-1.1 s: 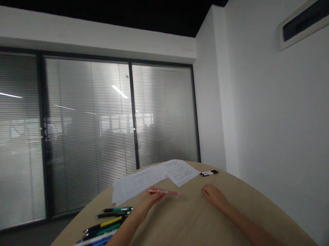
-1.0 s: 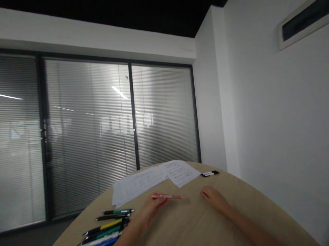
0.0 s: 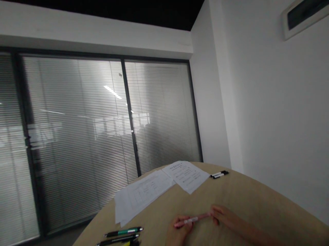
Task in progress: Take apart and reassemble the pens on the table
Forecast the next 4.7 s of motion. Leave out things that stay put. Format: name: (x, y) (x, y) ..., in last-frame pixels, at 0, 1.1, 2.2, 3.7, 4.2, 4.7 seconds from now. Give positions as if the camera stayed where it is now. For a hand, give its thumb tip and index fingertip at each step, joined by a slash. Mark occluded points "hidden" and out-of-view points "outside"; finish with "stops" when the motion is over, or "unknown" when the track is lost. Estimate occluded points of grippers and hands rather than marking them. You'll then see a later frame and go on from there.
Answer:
pink pen barrel: (193, 219) (194, 212) stops
left hand: (190, 222)/(189, 222) (187, 217)/(186, 218) (177, 207)/(177, 231) (180, 212)/(177, 229) (185, 219)/(181, 221) (181, 211)/(180, 230)
right hand: (209, 211)/(213, 223) (210, 201)/(217, 215) (206, 204)/(209, 213) (206, 203)/(206, 209) (207, 203)/(207, 204) (208, 203)/(207, 204)

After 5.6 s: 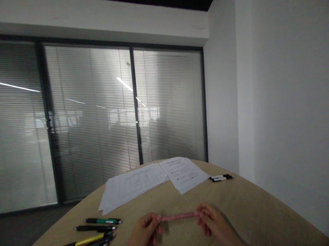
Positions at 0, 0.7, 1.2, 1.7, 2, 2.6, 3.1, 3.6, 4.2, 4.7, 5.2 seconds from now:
pink pen barrel: (178, 217) (181, 217) (179, 219) (180, 217) (178, 218) (176, 214) (170, 210) (160, 205) (184, 235) (192, 241) (191, 245)
thin ink refill: hidden hidden hidden hidden hidden hidden (192, 206) (188, 202) (192, 196) (185, 207) (180, 221)
small pink pen tip: hidden hidden hidden hidden hidden hidden (201, 206) (204, 203) (207, 200) (202, 207) (199, 215)
left hand: (163, 214)/(161, 228) (165, 215)/(162, 231) (163, 212)/(166, 226) (166, 215)/(164, 230) (163, 212)/(161, 228) (160, 210)/(160, 226) (156, 207)/(155, 222) (144, 203)/(145, 217) (165, 219)/(165, 234) (172, 239)/(175, 241) (167, 228)/(168, 233)
right hand: (196, 211)/(196, 217) (199, 211)/(198, 210) (200, 210)/(200, 214) (200, 212)/(199, 211) (199, 214)/(198, 213) (199, 210)/(203, 223) (200, 206)/(203, 218) (204, 203)/(205, 213) (206, 201)/(208, 212) (201, 207)/(206, 221) (197, 214)/(204, 227)

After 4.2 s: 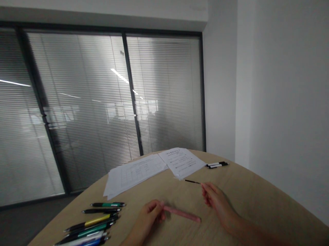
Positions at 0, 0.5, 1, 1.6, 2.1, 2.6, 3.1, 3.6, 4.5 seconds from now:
pink pen barrel: (181, 213) (189, 218) (188, 221) stops
thin ink refill: (189, 181) (182, 191) (178, 202) (172, 201) (173, 203) (174, 203) (178, 201) (175, 200) (173, 203)
small pink pen tip: (203, 184) (198, 190) (195, 196) (196, 193) (200, 184) hidden hidden hidden hidden
left hand: (164, 201)/(165, 213) (171, 217)/(173, 218) (166, 208)/(167, 212) (160, 204)/(162, 208) (162, 208)/(164, 214) (162, 207)/(164, 213) (164, 206)/(166, 211) (163, 205)/(165, 209) (161, 207)/(165, 205)
right hand: (202, 185)/(204, 194) (197, 190)/(202, 201) (193, 196)/(199, 206) (195, 192)/(198, 202) (201, 191)/(199, 195) (205, 194)/(202, 195) (199, 198)/(191, 193) (200, 191)/(199, 194) (199, 223)/(198, 218)

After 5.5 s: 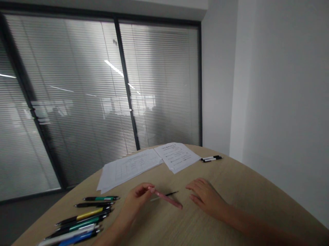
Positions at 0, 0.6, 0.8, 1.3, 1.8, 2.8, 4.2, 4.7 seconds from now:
pink pen barrel: (166, 198) (155, 193) (158, 188) (161, 187) (154, 183) (153, 184) (171, 202) (167, 197)
thin ink refill: (167, 195) (167, 195) (167, 195) (167, 195) (171, 193) (177, 185) hidden hidden
left hand: (154, 188)/(154, 190) (146, 178)/(147, 179) (145, 179)/(144, 180) (148, 192)/(146, 189) (142, 189)/(141, 187) (140, 188)/(141, 187) (164, 212)/(169, 214) unknown
right hand: (191, 195)/(185, 191) (192, 197)/(186, 195) (192, 198)/(185, 198) (182, 194)/(176, 196) (186, 192)/(182, 196) (192, 188)/(187, 192) (185, 186)/(184, 191) unknown

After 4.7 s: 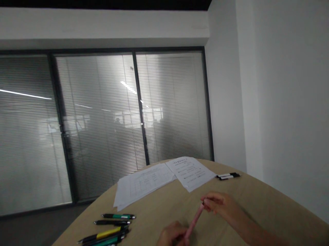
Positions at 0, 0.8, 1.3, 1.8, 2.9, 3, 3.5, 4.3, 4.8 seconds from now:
pink pen barrel: (187, 217) (181, 209) (180, 208) (184, 213) (186, 216) (187, 217) (190, 221) (185, 214) (188, 216)
thin ink refill: hidden (192, 196) (192, 197) (198, 205) (200, 210) (202, 211) hidden hidden hidden
small pink pen tip: hidden (215, 211) (215, 211) hidden hidden hidden hidden (209, 207) (206, 211)

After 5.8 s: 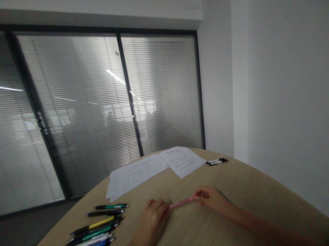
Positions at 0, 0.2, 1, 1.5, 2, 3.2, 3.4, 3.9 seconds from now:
right hand: (194, 198)/(194, 200) (195, 199)/(194, 203) (196, 196)/(195, 200) (197, 196)/(201, 208) (195, 196)/(195, 201) (193, 196)/(196, 202) stops

